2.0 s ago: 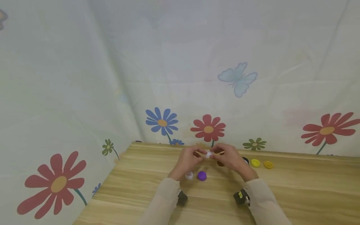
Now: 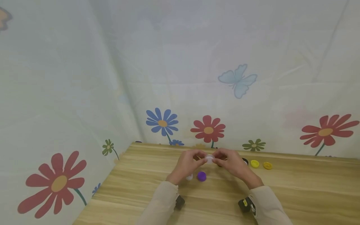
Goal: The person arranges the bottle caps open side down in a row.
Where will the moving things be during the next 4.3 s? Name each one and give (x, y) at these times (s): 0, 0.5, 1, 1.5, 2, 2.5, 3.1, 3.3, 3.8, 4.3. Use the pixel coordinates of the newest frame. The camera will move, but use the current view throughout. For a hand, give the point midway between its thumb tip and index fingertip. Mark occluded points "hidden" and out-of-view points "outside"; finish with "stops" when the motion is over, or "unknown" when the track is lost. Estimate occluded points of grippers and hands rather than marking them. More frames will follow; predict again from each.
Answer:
plain white bottle cap: (210, 159) (210, 160) (210, 160) (211, 161) (210, 161) (210, 162) (211, 163) (211, 163) (212, 166) (213, 169)
left hand: (203, 157) (203, 157) (204, 158) (205, 159) (205, 160) (205, 161) (205, 162) (206, 163) (208, 167) (208, 169)
right hand: (208, 158) (209, 157) (209, 157) (209, 158) (208, 159) (208, 160) (208, 162) (208, 163) (209, 166) (210, 169)

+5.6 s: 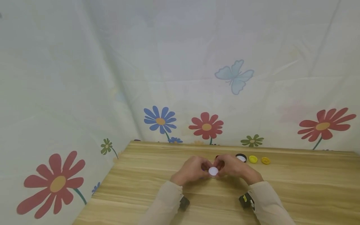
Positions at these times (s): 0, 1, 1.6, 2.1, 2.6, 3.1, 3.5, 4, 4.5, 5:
left hand: (208, 170) (208, 172) (211, 158) (213, 154) stops
right hand: (210, 171) (211, 173) (218, 156) (218, 153) (220, 153) (220, 155) (219, 155) stops

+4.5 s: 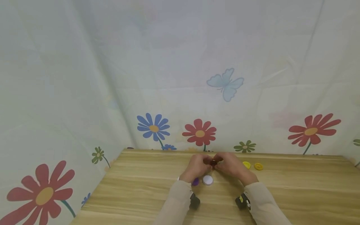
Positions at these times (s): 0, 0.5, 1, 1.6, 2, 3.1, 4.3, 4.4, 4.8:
dark red bottle cap: (213, 163) (214, 162) (215, 163) (216, 165) (218, 165) (219, 164) (219, 167) stops
left hand: (208, 162) (209, 162) (210, 163) (211, 165) (213, 165) (214, 164) (215, 167) stops
right hand: (209, 163) (210, 161) (212, 162) (214, 164) (215, 165) (216, 162) (217, 166) stops

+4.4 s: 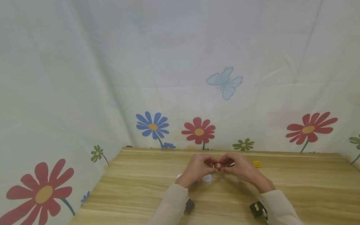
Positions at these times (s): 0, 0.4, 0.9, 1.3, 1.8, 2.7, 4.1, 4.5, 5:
dark red bottle cap: (218, 166) (219, 167) (219, 169) (219, 172) (219, 175) (219, 177) stops
left hand: (214, 165) (214, 167) (214, 169) (214, 171) (214, 174) (214, 177) (215, 160) stops
right hand: (216, 165) (216, 167) (216, 169) (216, 172) (216, 175) (217, 177) (222, 157) (221, 158) (219, 159)

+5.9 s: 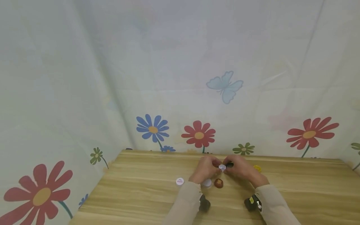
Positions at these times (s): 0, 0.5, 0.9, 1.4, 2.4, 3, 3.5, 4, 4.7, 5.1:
white bottle cap with gray print: (222, 167) (222, 164) (224, 162) (225, 164) (227, 164) (228, 165) (228, 166) (228, 169) (230, 177) (230, 179)
left hand: (217, 165) (217, 163) (218, 161) (219, 162) (220, 162) (223, 164) (224, 165) (224, 167) (225, 176) (225, 179)
right hand: (219, 167) (218, 164) (219, 162) (221, 163) (224, 162) (224, 163) (223, 166) (224, 169) (226, 176) (227, 179)

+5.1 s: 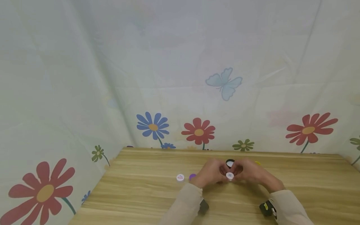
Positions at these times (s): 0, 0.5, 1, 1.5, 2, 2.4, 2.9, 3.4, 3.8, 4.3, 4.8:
left hand: (225, 175) (225, 176) (225, 177) (225, 174) (224, 160) stops
right hand: (226, 175) (227, 177) (228, 178) (228, 172) (230, 157) (230, 158) (228, 162) (228, 163) (228, 162) (230, 159) (232, 159)

